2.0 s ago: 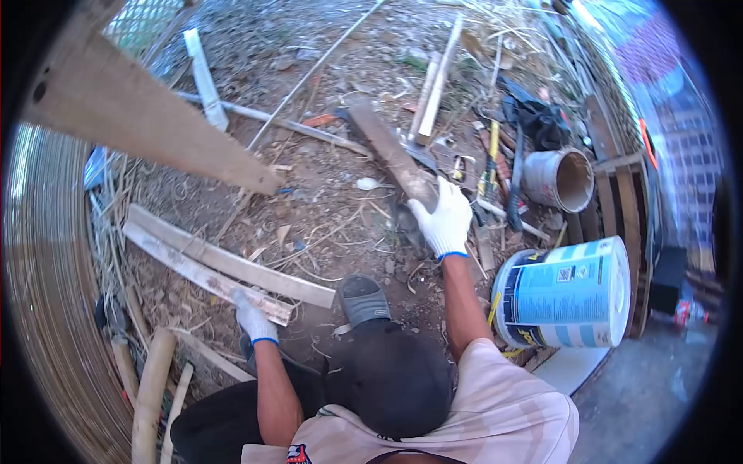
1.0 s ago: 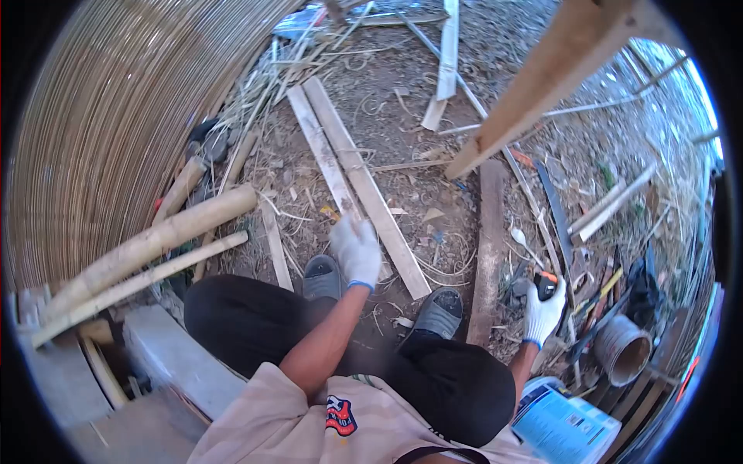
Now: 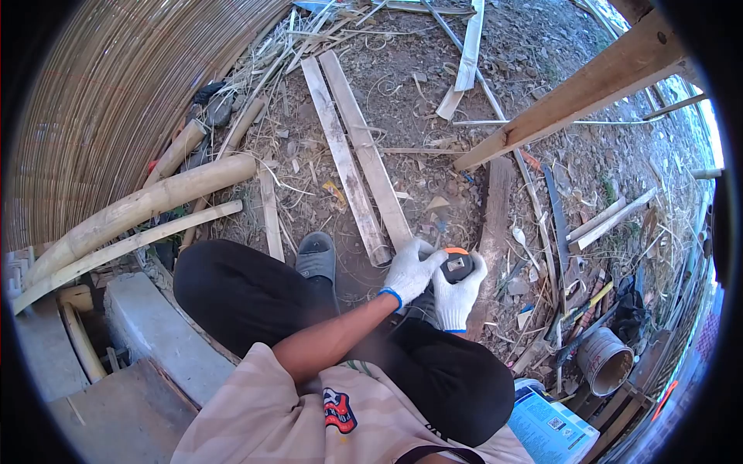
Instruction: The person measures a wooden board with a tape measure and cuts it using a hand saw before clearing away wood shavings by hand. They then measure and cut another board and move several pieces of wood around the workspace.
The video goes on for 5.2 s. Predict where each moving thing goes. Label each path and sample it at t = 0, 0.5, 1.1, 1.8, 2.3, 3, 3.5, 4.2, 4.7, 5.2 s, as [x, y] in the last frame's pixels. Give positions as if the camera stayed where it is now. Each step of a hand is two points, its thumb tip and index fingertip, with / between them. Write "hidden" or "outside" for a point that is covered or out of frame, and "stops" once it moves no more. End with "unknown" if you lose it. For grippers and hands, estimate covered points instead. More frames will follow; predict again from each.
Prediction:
stained whitish wooden board: [345, 162] [345, 162] [345, 162] [345, 162] [347, 174] [349, 175] [344, 168] [341, 158] [334, 159] [279, 143]
light tan wooden board: [367, 154] [367, 154] [367, 154] [367, 154] [367, 154] [367, 154] [367, 154] [367, 154] [371, 156] [387, 148]
black and orange tape measure: [457, 266] [448, 271] [450, 334] [393, 266] [394, 293] [392, 295] [393, 291] [491, 311] [510, 315] [510, 315]
left hand: [442, 254]/[430, 250] [443, 260]/[438, 268] [335, 75]/[342, 77] [340, 150]/[343, 152] [351, 166]/[348, 169] [351, 178]/[341, 183] [342, 176]/[335, 185] [359, 182]/[336, 180] [354, 185]/[322, 175] [322, 150]/[306, 143]
right hand: [436, 264]/[469, 253] [438, 269]/[450, 259] [448, 334]/[444, 332] [386, 260]/[387, 262] [392, 292]/[393, 294] [389, 298]/[393, 298] [393, 287]/[395, 290] [477, 300]/[503, 288] [406, 260]/[422, 231] [413, 241]/[424, 224]

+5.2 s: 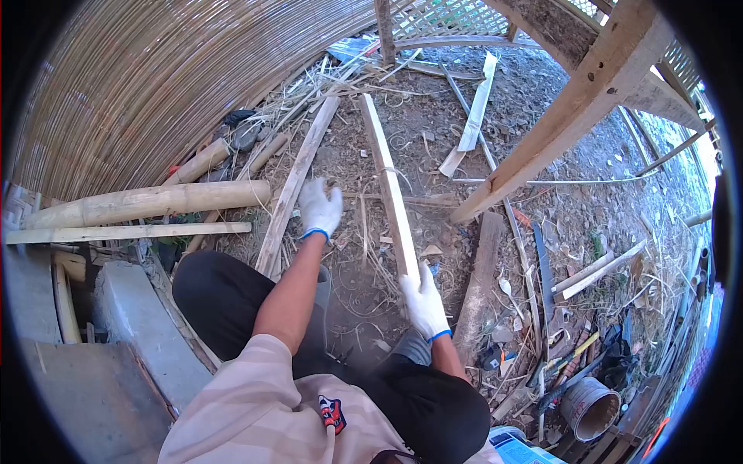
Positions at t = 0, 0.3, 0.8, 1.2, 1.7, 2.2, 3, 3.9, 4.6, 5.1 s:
light tan wooden board: [391, 195] [386, 192] [387, 195] [388, 208] [376, 218] [365, 176] [416, 182] [439, 135] [429, 134] [456, 157]
left hand: [334, 188]/[321, 180] [379, 189]/[390, 199] [364, 163]/[377, 166] [370, 139]/[374, 139] [379, 194]/[381, 205] [382, 153]/[358, 147] [400, 153]/[412, 153] [416, 126]/[440, 132] [397, 119]/[422, 113] [404, 143]/[394, 108]
right hand: [405, 277]/[417, 265] [395, 284]/[420, 259] [415, 303]/[434, 263] [409, 316]/[431, 277] [408, 328]/[425, 304] [427, 297]/[447, 267] [427, 256]/[422, 236] [431, 244]/[467, 200] [417, 222]/[433, 216] [503, 199]/[530, 193]

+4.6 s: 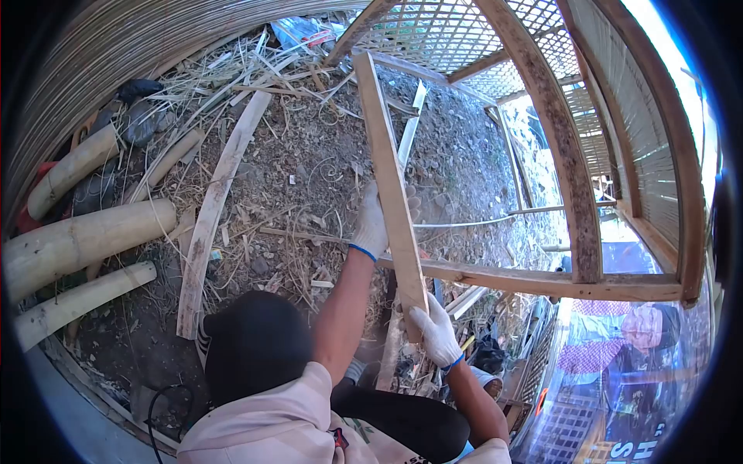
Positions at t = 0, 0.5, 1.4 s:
light tan wooden board: [392, 195] [446, 255] [382, 173]
left hand: [373, 178]/[404, 182] [378, 209]/[383, 173] [400, 184]/[377, 182]
right hand: [413, 310]/[409, 293] [541, 355]/[529, 330] [503, 379]/[507, 342]

